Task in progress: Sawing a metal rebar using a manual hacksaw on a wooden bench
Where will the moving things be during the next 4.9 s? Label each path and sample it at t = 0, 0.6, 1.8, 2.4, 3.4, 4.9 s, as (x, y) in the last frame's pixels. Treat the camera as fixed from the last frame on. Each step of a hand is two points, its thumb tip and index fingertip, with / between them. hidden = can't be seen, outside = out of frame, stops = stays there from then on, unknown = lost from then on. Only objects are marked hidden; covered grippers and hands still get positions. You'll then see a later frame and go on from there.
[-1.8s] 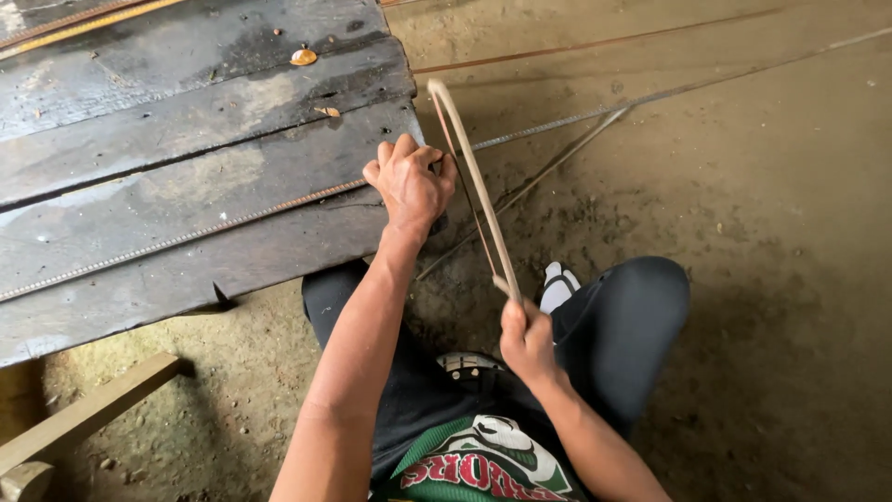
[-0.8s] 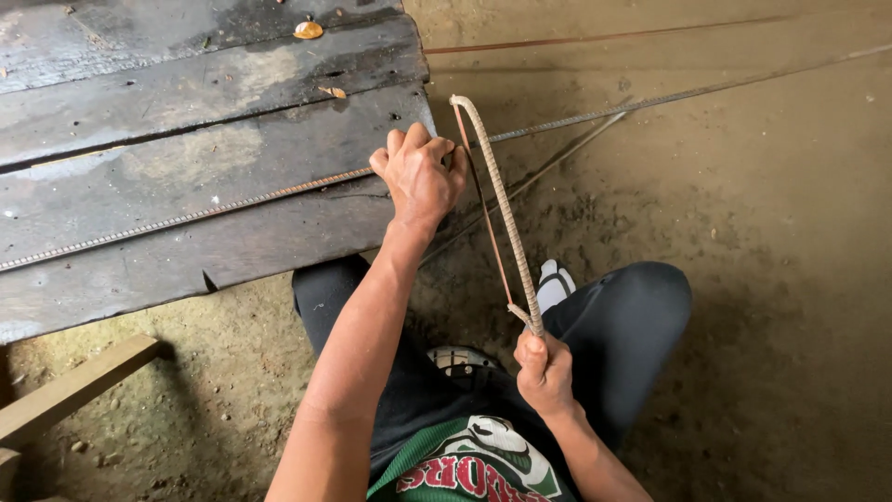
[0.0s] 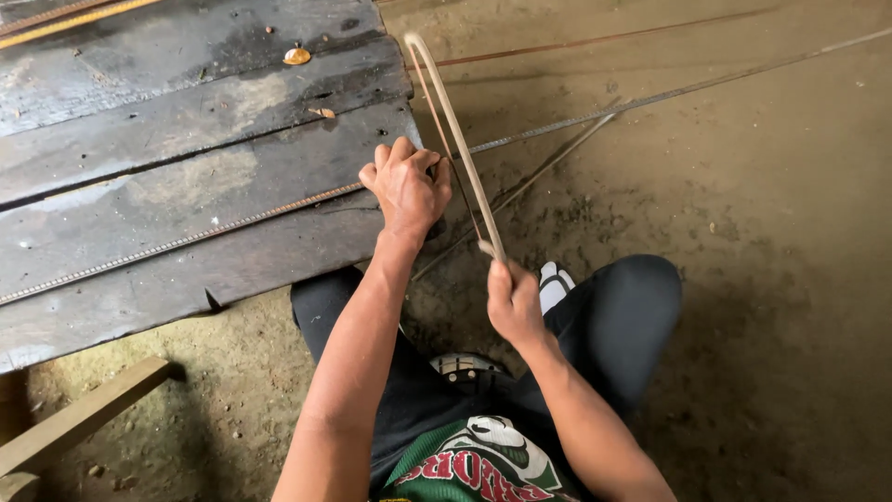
hacksaw with bent rebar frame: (464, 151) (478, 176) (492, 219) (486, 215) (457, 124) (472, 139)
left hand: (442, 166)/(437, 163) (441, 166)/(436, 164) (441, 168)/(436, 169) (443, 170)/(437, 172) (443, 169)/(437, 169) (356, 137)/(339, 119)
right hand: (490, 269)/(492, 299) (514, 288)/(506, 321) (524, 334)/(523, 366) (519, 323)/(516, 361) (491, 246)/(472, 259) (493, 244)/(470, 244)

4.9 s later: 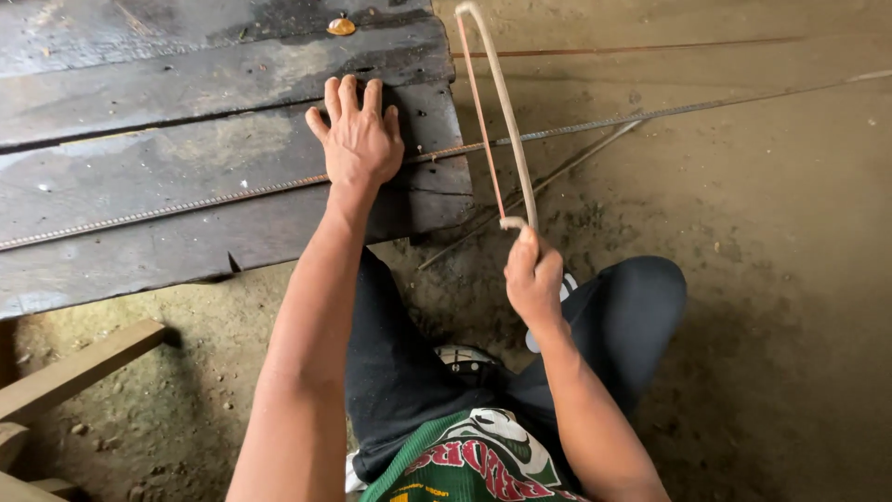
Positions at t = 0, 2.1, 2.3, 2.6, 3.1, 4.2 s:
hacksaw with bent rebar frame: (511, 125) (504, 94) (531, 190) (534, 135) (518, 86) (528, 176)
left hand: (391, 112)/(376, 92) (393, 108)/(374, 90) (393, 109)/(377, 88) (397, 108)/(380, 86) (449, 163)/(430, 147) (447, 133)/(442, 91)
right hand: (521, 233)/(496, 231) (523, 214)/(515, 229) (542, 317)/(534, 312) (557, 269)/(558, 273) (522, 196)/(523, 177) (540, 285)/(525, 285)

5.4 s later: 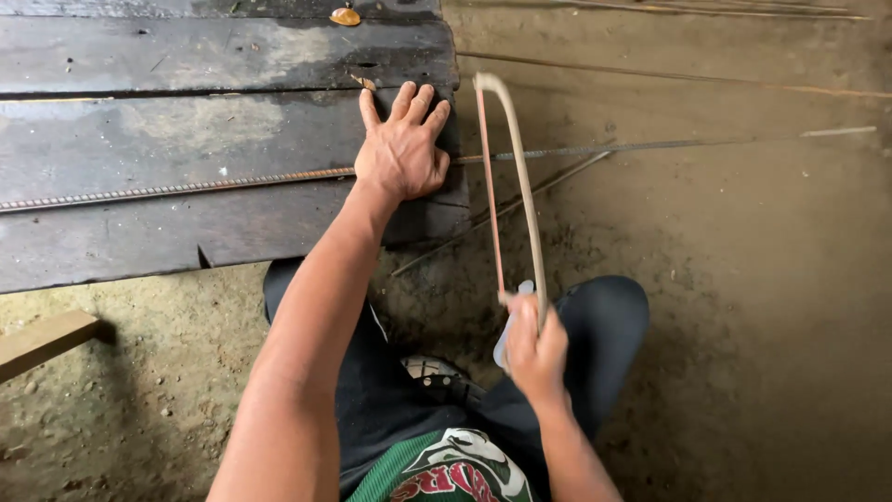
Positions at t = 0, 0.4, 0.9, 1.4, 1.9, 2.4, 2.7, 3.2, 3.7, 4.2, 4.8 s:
hacksaw with bent rebar frame: (525, 190) (519, 97) (535, 240) (521, 167) (512, 83) (535, 237) (505, 81) (480, 95) (503, 100) (513, 115) (511, 125)
right hand: (525, 306)/(508, 307) (515, 210)/(498, 214) (537, 354)/(521, 353) (532, 276)/(513, 292) (517, 171)/(501, 181) (538, 335)/(518, 338) (505, 173)/(493, 179) (488, 190)/(494, 201) (510, 208)/(492, 228) (523, 237)/(499, 262) (522, 247)/(501, 266)

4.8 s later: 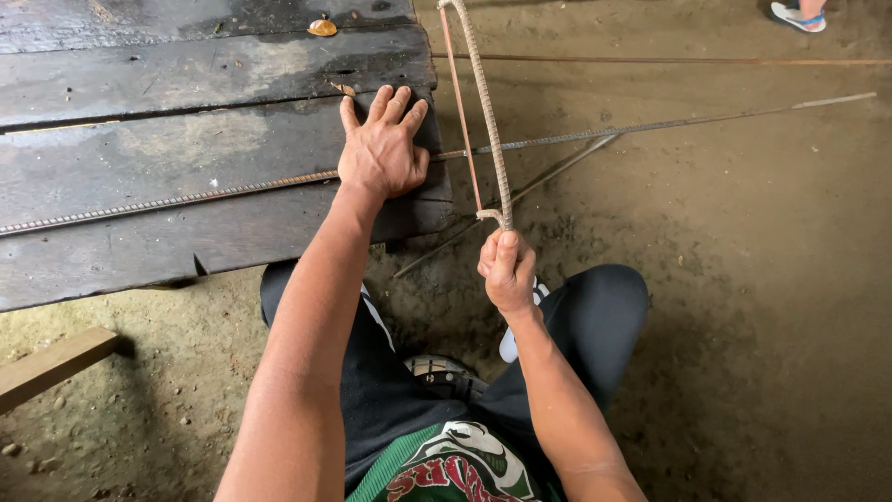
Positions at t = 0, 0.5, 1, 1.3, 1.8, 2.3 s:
hacksaw with bent rebar frame: (489, 116) (487, 123) (462, 149) (490, 183) (462, 220) (483, 208)
right hand: (509, 235)/(491, 257) (507, 244)/(490, 264) (483, 274)/(486, 291) (506, 311)/(494, 323) (484, 349)/(491, 360) (505, 338)/(498, 354)

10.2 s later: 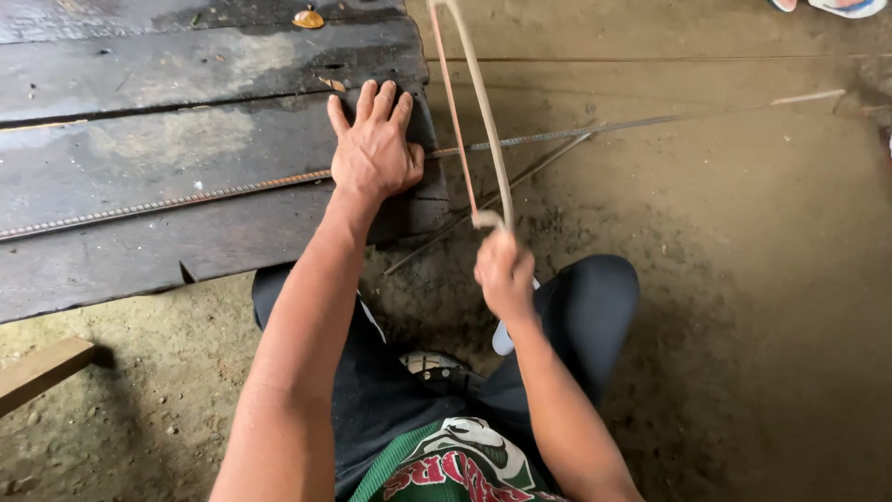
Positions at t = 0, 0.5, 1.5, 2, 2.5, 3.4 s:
hacksaw with bent rebar frame: (486, 114) (494, 104) (498, 182) (489, 78) (509, 226) (498, 117)
left hand: (412, 150)/(405, 95) (427, 145)/(406, 97) (377, 109)/(357, 107) (370, 101)/(358, 91) (368, 106)/(359, 90) (374, 101)/(368, 84)
right hand: (500, 252)/(482, 239) (511, 229)/(495, 241) (514, 310)/(519, 305) (507, 183)/(488, 209) (528, 340)/(529, 349) (517, 233)/(495, 242)

